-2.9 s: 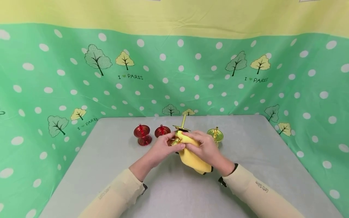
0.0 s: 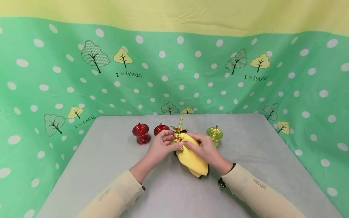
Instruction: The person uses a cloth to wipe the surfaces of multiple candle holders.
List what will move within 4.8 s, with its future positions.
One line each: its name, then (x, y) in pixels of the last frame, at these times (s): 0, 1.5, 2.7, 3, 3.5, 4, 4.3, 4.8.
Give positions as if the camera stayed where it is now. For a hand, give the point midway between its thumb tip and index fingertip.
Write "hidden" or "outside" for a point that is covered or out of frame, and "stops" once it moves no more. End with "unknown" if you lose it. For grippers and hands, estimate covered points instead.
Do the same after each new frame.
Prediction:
yellow cloth with black trim: (193, 160) (195, 160) (208, 159) (212, 159) (210, 162) stops
gold candle holder: (178, 136) (179, 138) (180, 137) (183, 136) (188, 135) stops
left hand: (176, 138) (180, 141) (181, 139) (184, 139) (188, 137) stops
right hand: (182, 140) (184, 141) (201, 138) (205, 139) (203, 142) stops

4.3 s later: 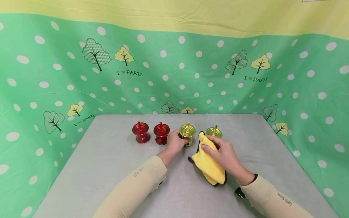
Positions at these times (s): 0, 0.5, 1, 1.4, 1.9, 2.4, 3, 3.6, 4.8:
red candle holder: (161, 134) (161, 134) (161, 134) (161, 134) (161, 134) (162, 133) (162, 133) (164, 133) (168, 139)
left hand: (187, 137) (186, 138) (186, 138) (184, 140) (161, 144) (161, 138) (163, 139) (163, 139) (169, 136)

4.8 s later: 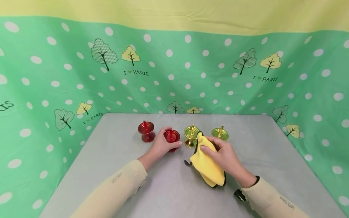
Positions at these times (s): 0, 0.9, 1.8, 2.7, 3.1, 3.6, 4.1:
yellow cloth with black trim: (207, 162) (188, 154) (185, 144) (195, 156) (195, 156) (192, 157) (192, 158)
red candle holder: (172, 139) (164, 135) (173, 140) (171, 138) (172, 140) stops
left hand: (174, 135) (170, 139) (176, 147) (173, 137) (176, 140) (177, 141) (177, 143)
right hand: (200, 144) (181, 140) (180, 140) (191, 136) (187, 139) (181, 148) (182, 149)

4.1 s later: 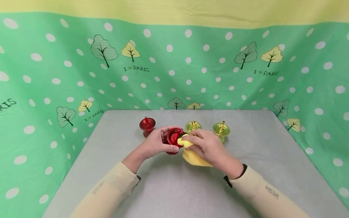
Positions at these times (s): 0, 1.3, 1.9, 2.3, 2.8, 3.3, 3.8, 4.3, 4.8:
right hand: (183, 144) (188, 140) (185, 141) (185, 140) (184, 142) (185, 137) (183, 141) stops

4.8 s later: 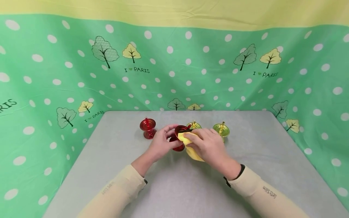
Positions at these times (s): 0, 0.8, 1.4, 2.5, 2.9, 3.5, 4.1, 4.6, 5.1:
yellow cloth with black trim: (193, 149) (192, 154) (193, 149) (196, 140) (196, 138) (195, 141) (198, 141) (195, 139) (194, 144)
red candle holder: (179, 137) (177, 137) (177, 136) (181, 126) (182, 124) (179, 124) (182, 125) (179, 126) (181, 129)
right hand: (184, 140) (184, 140) (183, 139) (190, 131) (189, 129) (186, 131) (190, 132) (188, 130) (187, 133)

